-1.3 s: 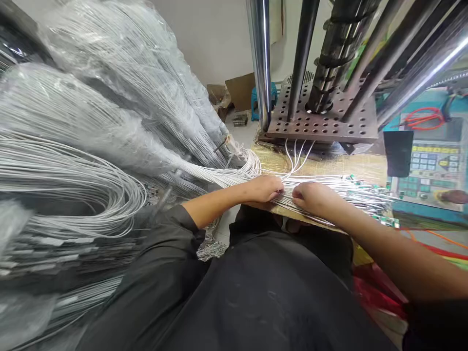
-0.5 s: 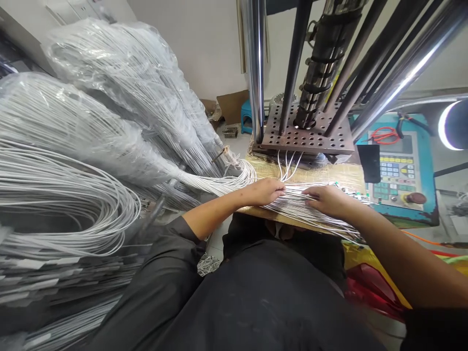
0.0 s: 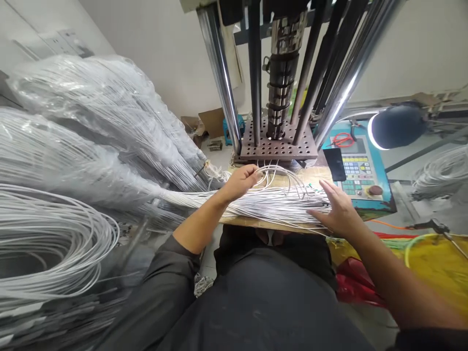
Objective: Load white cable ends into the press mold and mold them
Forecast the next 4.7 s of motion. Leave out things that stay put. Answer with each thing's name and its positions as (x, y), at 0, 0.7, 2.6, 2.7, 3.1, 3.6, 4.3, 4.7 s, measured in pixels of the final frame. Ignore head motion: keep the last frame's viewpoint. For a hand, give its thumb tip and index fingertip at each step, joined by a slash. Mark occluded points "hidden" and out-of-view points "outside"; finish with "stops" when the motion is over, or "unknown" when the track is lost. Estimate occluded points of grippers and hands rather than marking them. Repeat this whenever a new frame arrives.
small bunch of white cables: (282, 172) (317, 202) (279, 206) (282, 208) (294, 210) (299, 210) (299, 209) (295, 197)
metal connector holder bar: hidden hidden (295, 177) (296, 180) (302, 192) stops
left hand: (271, 183)/(262, 190) (294, 216)/(281, 219) (290, 209)/(288, 218) (292, 209)/(288, 218) (301, 211)/(298, 216) (303, 213)/(300, 219) (302, 211)/(301, 216) (299, 194)/(295, 203)
right hand: (308, 207)/(318, 179) (366, 188)/(342, 172) (301, 183)/(293, 183) unknown

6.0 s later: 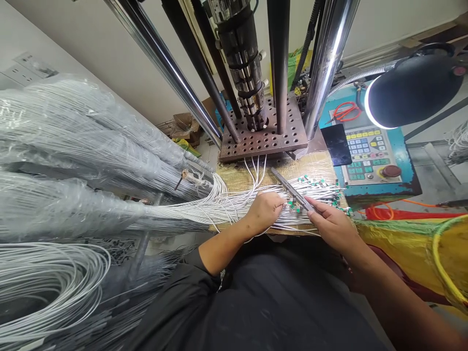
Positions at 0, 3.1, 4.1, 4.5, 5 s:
left hand: (283, 204)/(286, 209) (283, 194)/(281, 199) (282, 193)/(280, 198) (281, 191)/(278, 198) (282, 190)/(283, 193)

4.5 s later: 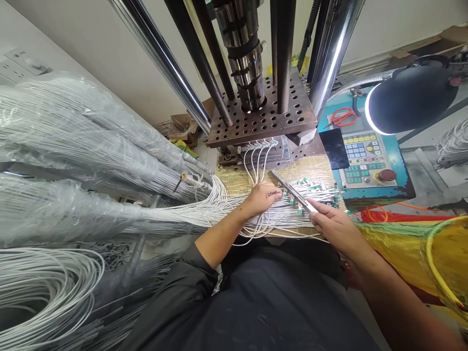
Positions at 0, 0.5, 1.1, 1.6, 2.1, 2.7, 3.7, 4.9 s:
metal connector holder bar: (294, 193) (294, 193) (295, 193) (294, 192) (295, 192) (295, 193) (304, 201) (304, 201)
left hand: (281, 194)/(278, 201) (282, 193)/(283, 196) (271, 176)/(272, 180) (276, 191)/(276, 194) (274, 190)/(275, 196) (278, 189)/(273, 198) (250, 160)/(247, 161) (263, 158)/(263, 163)
right hand: (310, 213)/(306, 199) (309, 214)/(306, 199) (309, 214)/(306, 199) (308, 213)/(306, 200) (308, 214)/(307, 200) (307, 214)/(306, 199) (295, 180)/(296, 168) (352, 180)/(349, 174)

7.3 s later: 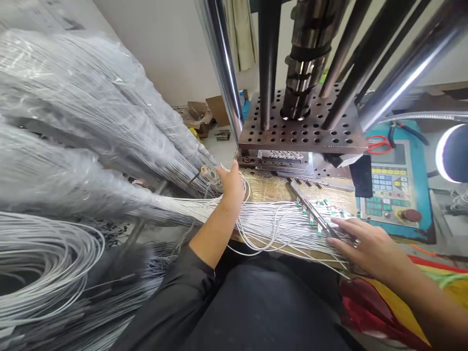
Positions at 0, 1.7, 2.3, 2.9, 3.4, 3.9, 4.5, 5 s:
small bunch of white cables: (292, 217) hidden (281, 170) (279, 178) (276, 185) (278, 174) (275, 170) (279, 169)
metal connector holder bar: (317, 214) hidden hidden hidden hidden hidden hidden (285, 155)

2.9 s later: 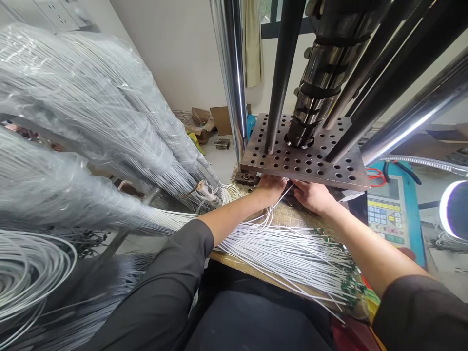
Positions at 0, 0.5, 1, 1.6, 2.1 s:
left hand: (281, 186)/(284, 186) (286, 190)/(293, 187) (280, 188)/(278, 185) (266, 182)/(269, 179) (265, 182)/(268, 176)
right hand: (295, 190)/(289, 180) (305, 195)/(296, 178) (293, 191)/(284, 175) (284, 188)/(275, 174) (299, 196)/(299, 177)

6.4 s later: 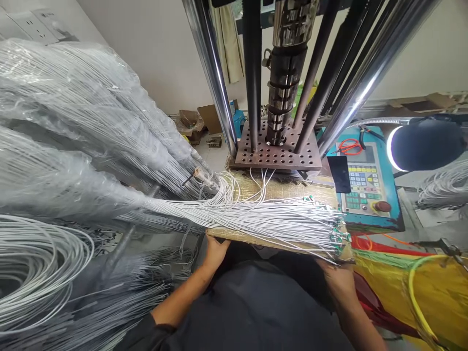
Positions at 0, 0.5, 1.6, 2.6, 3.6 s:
small bunch of white cables: hidden (290, 206) (322, 207) (322, 206) (311, 207)
metal connector holder bar: (314, 182) (314, 182) (314, 182) (314, 182) (314, 193)
left hand: (228, 236)/(216, 226) (287, 218)/(289, 214) (328, 216)/(314, 215) (339, 216)/(327, 220) (327, 217)/(311, 215)
right hand: (314, 254)/(325, 238) (341, 199)/(333, 190) (393, 250)/(392, 239) (342, 206)/(329, 187) (329, 203)/(318, 200)

